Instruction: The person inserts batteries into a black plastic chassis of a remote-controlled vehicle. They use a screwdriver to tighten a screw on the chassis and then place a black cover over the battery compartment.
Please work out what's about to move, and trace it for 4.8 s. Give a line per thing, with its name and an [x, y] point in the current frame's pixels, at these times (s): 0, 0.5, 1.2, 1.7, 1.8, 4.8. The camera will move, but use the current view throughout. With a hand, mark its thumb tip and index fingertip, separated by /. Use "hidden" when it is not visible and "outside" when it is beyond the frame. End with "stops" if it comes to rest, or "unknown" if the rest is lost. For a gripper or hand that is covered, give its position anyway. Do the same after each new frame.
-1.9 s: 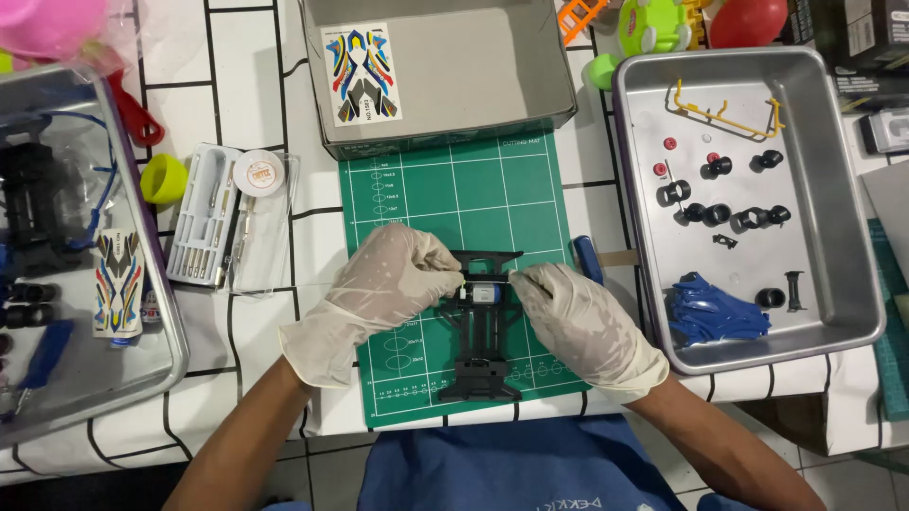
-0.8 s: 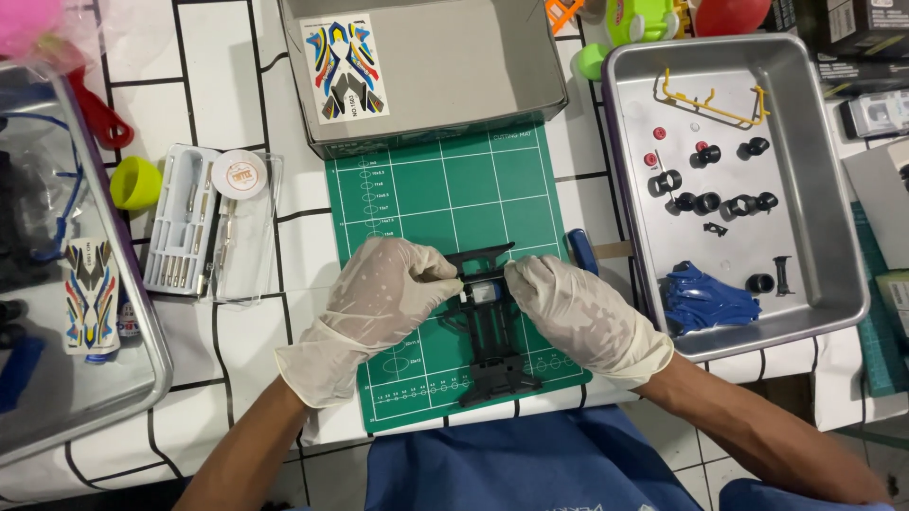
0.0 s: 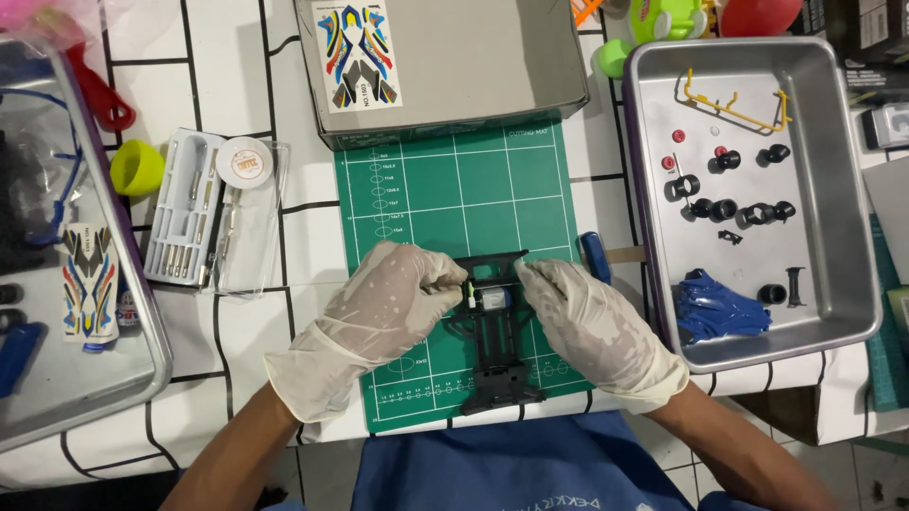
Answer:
blue and white AA battery: [97, 346] [97, 346] [97, 346] [97, 346] [97, 346] outside
left hand: [454, 292]/[461, 300] [457, 290]/[459, 304] [463, 305]/[461, 299] [454, 301]/[456, 298] [457, 300]/[459, 298] [4, 415]/outside
right hand: [532, 315]/[530, 278] [531, 297]/[517, 282] [533, 299]/[532, 290] [534, 305]/[516, 285] [531, 304]/[519, 285] [818, 438]/[858, 398]

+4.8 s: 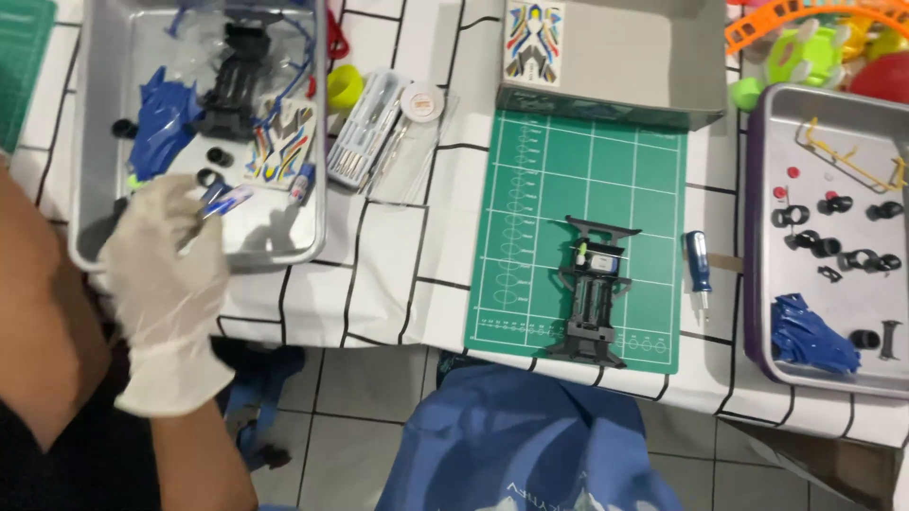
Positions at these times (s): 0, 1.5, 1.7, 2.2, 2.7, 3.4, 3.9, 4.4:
blue and white AA battery: [223, 203] [652, 315] [628, 287] [605, 280] [625, 287] [593, 294] [594, 287] [587, 305]
left hand: [210, 223]/[194, 182] [613, 395]/[581, 361] [605, 349]/[572, 298] [597, 343]/[570, 309] [597, 345]/[570, 308] [597, 339]/[573, 305] [596, 342]/[572, 311] [595, 342]/[567, 311]
right hand: [885, 478]/outside [647, 327]/[664, 293] [624, 297]/[638, 263] [593, 299]/[611, 264] [621, 291]/[633, 267] [593, 341]/[594, 302] [590, 320]/[597, 298] [593, 350]/[587, 319]

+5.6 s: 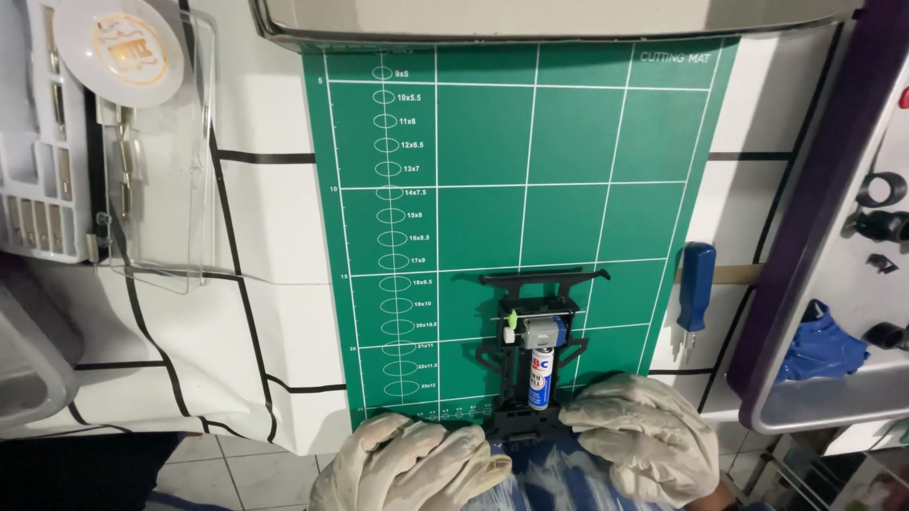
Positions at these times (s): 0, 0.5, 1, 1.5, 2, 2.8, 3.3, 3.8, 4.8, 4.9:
blue and white AA battery: outside outside [76, 413] outside outside [586, 508] [523, 381] [520, 397] [530, 411] [525, 396]
left hand: [476, 458]/[486, 442] [283, 428]/outside outside outside outside outside [520, 461]/[493, 460] [489, 463]/[489, 462] [548, 477]/[523, 454] [550, 452]/[542, 418]
right hand: [622, 459]/[585, 434] [614, 424]/[600, 443] [597, 464]/[575, 469] [635, 491]/[630, 481] outside/[572, 470] outside/[568, 470] [520, 425]/[504, 419] [512, 431]/[522, 439] [586, 439]/[553, 431] [584, 424]/[562, 427]

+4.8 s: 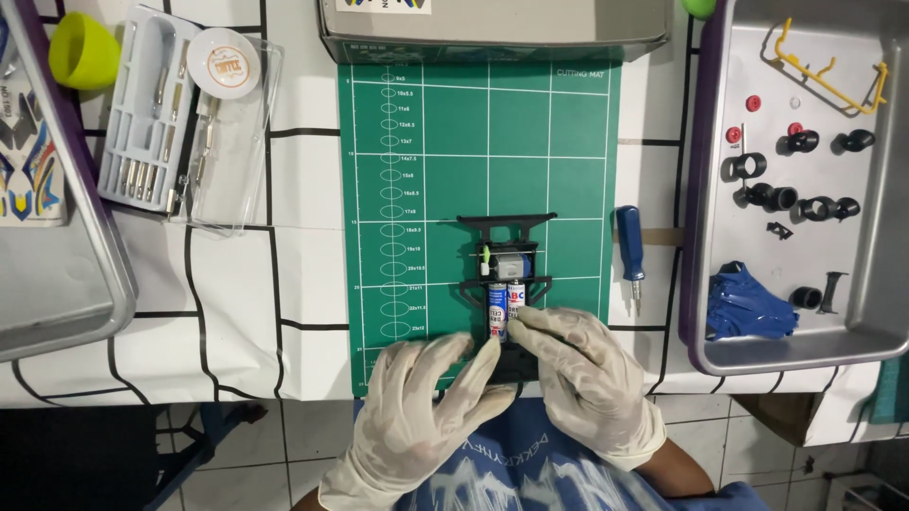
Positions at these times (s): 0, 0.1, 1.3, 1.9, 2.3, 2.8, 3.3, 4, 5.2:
black toy car chassis with motor: [506, 302] [504, 303] [507, 289] [517, 322] [561, 295] [549, 268] [532, 267] [536, 277] [532, 312]
blue and white AA battery: [517, 302] [517, 302] [513, 300] [528, 326] hidden hidden hidden hidden hidden
blue and white AA battery: [497, 312] [495, 312] [500, 305] [511, 334] hidden hidden hidden hidden hidden
left hand: [519, 386]/[492, 342] [526, 391]/[508, 321] [514, 325]/[467, 280] [535, 348]/[500, 277] [499, 325]/[519, 383] [571, 324]/[561, 281] [572, 312]/[561, 306] [575, 329]/[562, 306] [570, 365]/[567, 331]
right hand: [548, 343]/[517, 327] [547, 338]/[523, 322] [564, 333]/[568, 288] [559, 347]/[535, 348] [587, 319]/[580, 308] [557, 280]/[570, 263] [559, 295]/[585, 271] [597, 317]/[633, 291] [597, 341]/[612, 333]

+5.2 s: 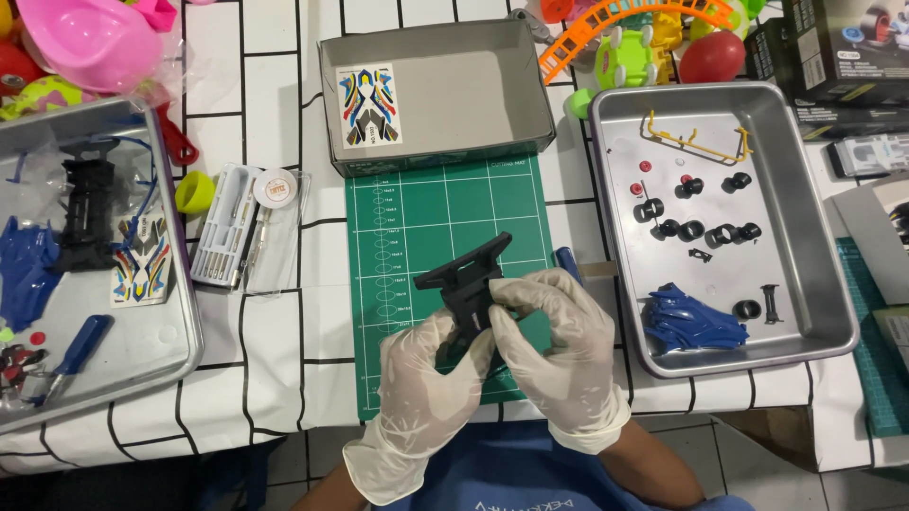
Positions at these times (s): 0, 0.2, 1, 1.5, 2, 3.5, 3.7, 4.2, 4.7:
black toy car chassis with motor: [472, 305] [473, 304] [483, 314] [475, 333] [466, 308] stops
blue and white AA battery: hidden hidden hidden [484, 329] hidden [471, 305] [465, 298] [464, 289] [504, 304]
blue and white AA battery: hidden hidden hidden [474, 350] hidden [463, 313] [459, 309] [465, 308] [458, 316]
left hand: [494, 332]/[489, 308] [497, 335]/[487, 308] [475, 324]/[469, 303] [462, 339]/[469, 315] [478, 328]/[465, 322] [478, 328]/[475, 302] [475, 328]/[472, 300] [475, 330]/[471, 303] [461, 330]/[463, 322]
right hand: [499, 302]/[500, 289] [490, 308]/[499, 293] [506, 309]/[517, 315] [557, 343]/[536, 344] [492, 340]/[491, 307] [499, 318]/[500, 283] [478, 317]/[484, 282] [474, 306]/[480, 293] [522, 299]/[522, 280]

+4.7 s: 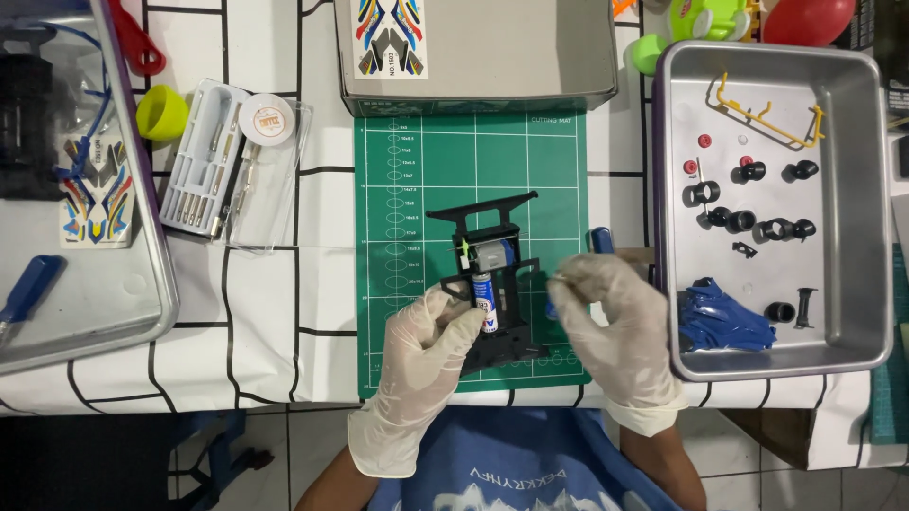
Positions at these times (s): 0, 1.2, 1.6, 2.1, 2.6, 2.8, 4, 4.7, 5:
black toy car chassis with motor: [494, 288] [490, 284] [485, 282] [484, 278] [484, 282] [486, 284] [498, 291] [517, 315] [512, 312]
blue and white AA battery: [552, 305] [566, 246] [566, 246] [566, 246] [566, 246] [566, 246] hidden hidden hidden
blue and white AA battery: [484, 302] [504, 307] [544, 266] [571, 228] stops
left hand: [482, 315]/[484, 305] [488, 310]/[483, 323] [476, 312]/[465, 334] [473, 309]/[466, 329] [475, 307]/[481, 301] [476, 307]/[482, 309] [459, 382]/[432, 300] [490, 331]/[495, 285] [493, 324]/[482, 263]
right hand: [558, 289]/[562, 267] [519, 291]/[516, 288] [547, 279]/[549, 270] [548, 320]/[550, 296] [497, 340]/[497, 320] [497, 341]/[497, 315] [580, 273]/[588, 238] [594, 252]/[595, 209] [541, 282]/[560, 224]

